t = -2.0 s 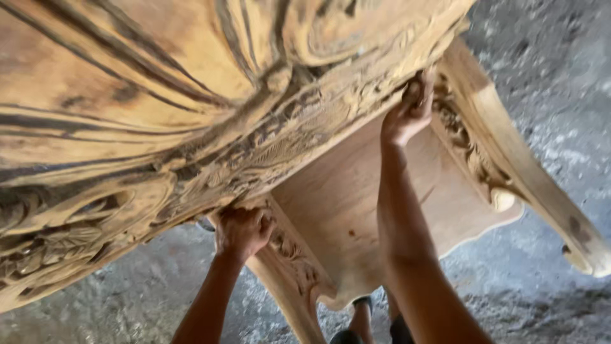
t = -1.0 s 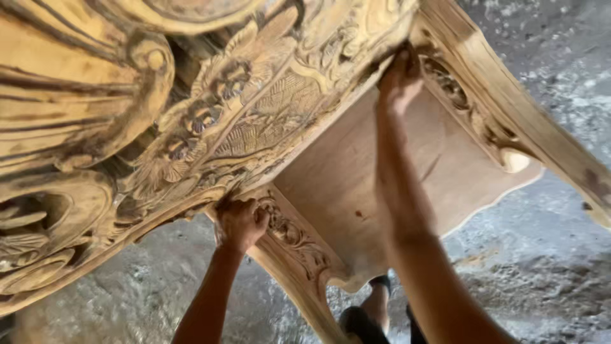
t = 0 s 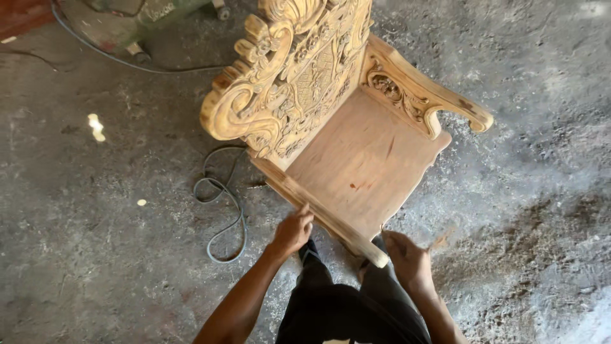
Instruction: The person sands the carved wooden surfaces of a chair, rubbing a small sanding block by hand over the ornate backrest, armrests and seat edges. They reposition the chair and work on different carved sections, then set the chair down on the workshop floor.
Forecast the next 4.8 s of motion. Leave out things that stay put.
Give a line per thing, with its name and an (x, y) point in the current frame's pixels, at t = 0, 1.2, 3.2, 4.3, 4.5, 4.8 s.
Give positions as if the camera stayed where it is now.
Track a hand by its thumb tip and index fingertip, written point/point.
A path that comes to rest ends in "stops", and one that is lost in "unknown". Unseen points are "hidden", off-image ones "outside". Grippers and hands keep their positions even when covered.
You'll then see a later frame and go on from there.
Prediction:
gray air hose: (221, 191) (221, 191) (221, 191) (214, 178) (196, 154) (149, 90)
left hand: (311, 223)/(312, 214) (207, 329)/(193, 290) outside (143, 153)/(150, 151) (108, 120)/(112, 115) (73, 37)/(61, 33)
right hand: (393, 240)/(392, 231) (369, 238)/(365, 237) outside (241, 192)/(246, 193) (204, 173)/(204, 177) (151, 125)/(156, 134)

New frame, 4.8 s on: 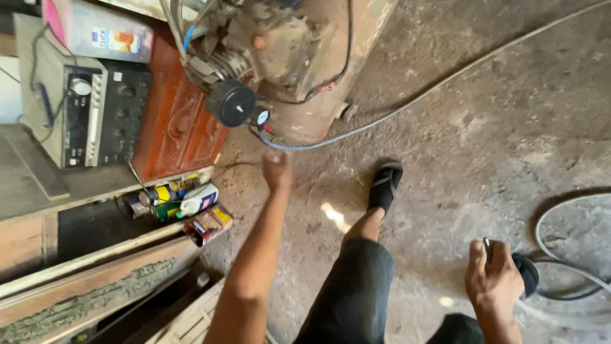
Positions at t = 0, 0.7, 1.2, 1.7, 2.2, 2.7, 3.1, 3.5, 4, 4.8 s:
gray air hose: (544, 239) outside outside hidden hidden hidden hidden outside hidden hidden
left hand: (292, 149)/(277, 150) (314, 124)/(307, 128) (523, 146)/(502, 134) unknown
right hand: (481, 244)/(487, 251) outside outside unknown

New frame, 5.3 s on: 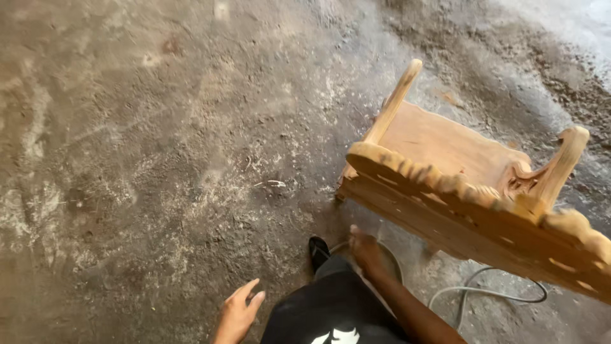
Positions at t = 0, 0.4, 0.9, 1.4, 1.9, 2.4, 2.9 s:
gray air hose: (458, 290) (400, 266) (363, 245) (353, 229) (356, 249) (356, 295) (390, 290)
left hand: (263, 292)/(257, 276) (224, 268)/(222, 252) (168, 228)/(167, 222) (177, 216)/(175, 213) (207, 182)/(210, 177) (296, 213)/(287, 215) (301, 221)/(304, 218)
right hand: (351, 216)/(350, 238) (324, 170)/(317, 182) (307, 182)/(297, 186) (363, 158)/(353, 157) (314, 169)/(314, 171) (304, 285)/(300, 301) outside

